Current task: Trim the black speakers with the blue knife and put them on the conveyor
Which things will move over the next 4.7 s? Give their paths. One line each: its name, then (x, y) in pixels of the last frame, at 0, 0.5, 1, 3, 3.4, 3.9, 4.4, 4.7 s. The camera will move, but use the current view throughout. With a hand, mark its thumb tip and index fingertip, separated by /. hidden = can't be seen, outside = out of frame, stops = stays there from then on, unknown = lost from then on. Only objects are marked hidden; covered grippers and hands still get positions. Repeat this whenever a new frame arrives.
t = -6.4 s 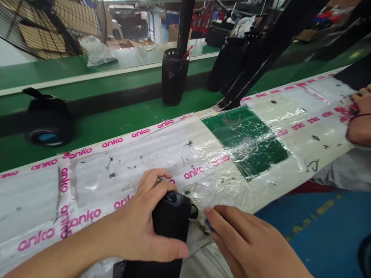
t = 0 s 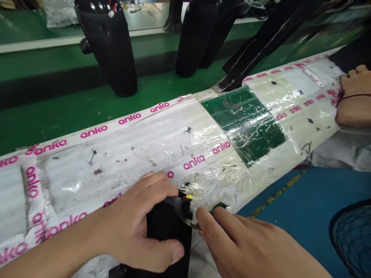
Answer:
blue utility knife: hidden hidden hidden hidden hidden hidden (248, 250) (227, 234)
black speaker: (167, 234) (167, 234) (167, 235) (26, 143) outside outside stops
black speaker: (108, 48) (108, 48) (108, 48) (108, 48) (108, 48) (105, 112) (185, 255) (186, 266)
left hand: (180, 250)/(186, 198) (180, 249)/(184, 200) (181, 247)/(184, 200) outside outside (106, 108)/(69, 43) outside/(192, 183) outside/(209, 187)

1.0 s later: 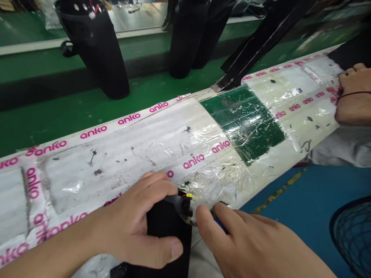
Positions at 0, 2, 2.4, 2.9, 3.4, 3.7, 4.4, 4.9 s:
blue utility knife: hidden hidden hidden hidden (247, 248) (226, 232) (221, 227) (227, 227)
black speaker: (167, 234) (26, 144) outside outside outside outside hidden hidden
black speaker: (97, 49) (97, 49) (97, 49) (99, 110) (184, 252) (183, 262) (182, 255) (188, 277)
left hand: (180, 245)/(183, 199) outside outside (104, 109)/(67, 45) outside/(191, 182) outside/(208, 186) (215, 275)/(211, 209) (218, 257)/(210, 213)

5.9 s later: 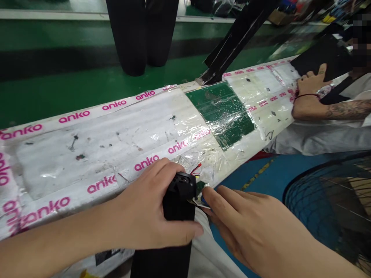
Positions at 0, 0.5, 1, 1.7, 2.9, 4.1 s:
blue utility knife: (203, 205) (223, 206) (239, 206) (206, 221) (191, 206) hidden
black speaker: (168, 228) (189, 221) (202, 213) (148, 231) (154, 218) (150, 228)
left hand: (193, 229)/(187, 187) (190, 225)/(177, 175) (193, 224)/(180, 178) (167, 243)/(165, 190) (174, 239)/(170, 183) (171, 226)/(169, 186)

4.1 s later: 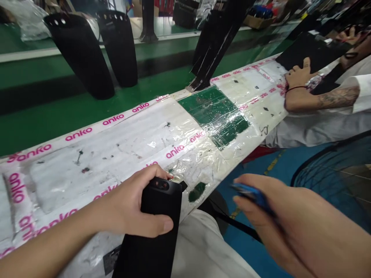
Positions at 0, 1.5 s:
black speaker: (152, 230) (164, 215)
left hand: (170, 226)/(167, 189) (176, 225)/(158, 185)

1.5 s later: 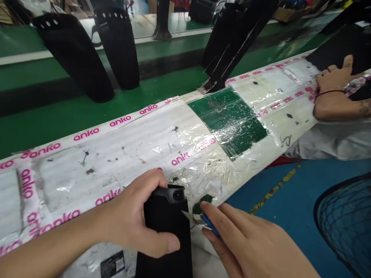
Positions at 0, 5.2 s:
blue utility knife: (208, 222) (200, 209)
black speaker: (77, 59) (172, 203)
left hand: (177, 247)/(160, 197) (184, 230)/(177, 189)
right hand: (213, 226)/(197, 210) (229, 218)/(201, 202)

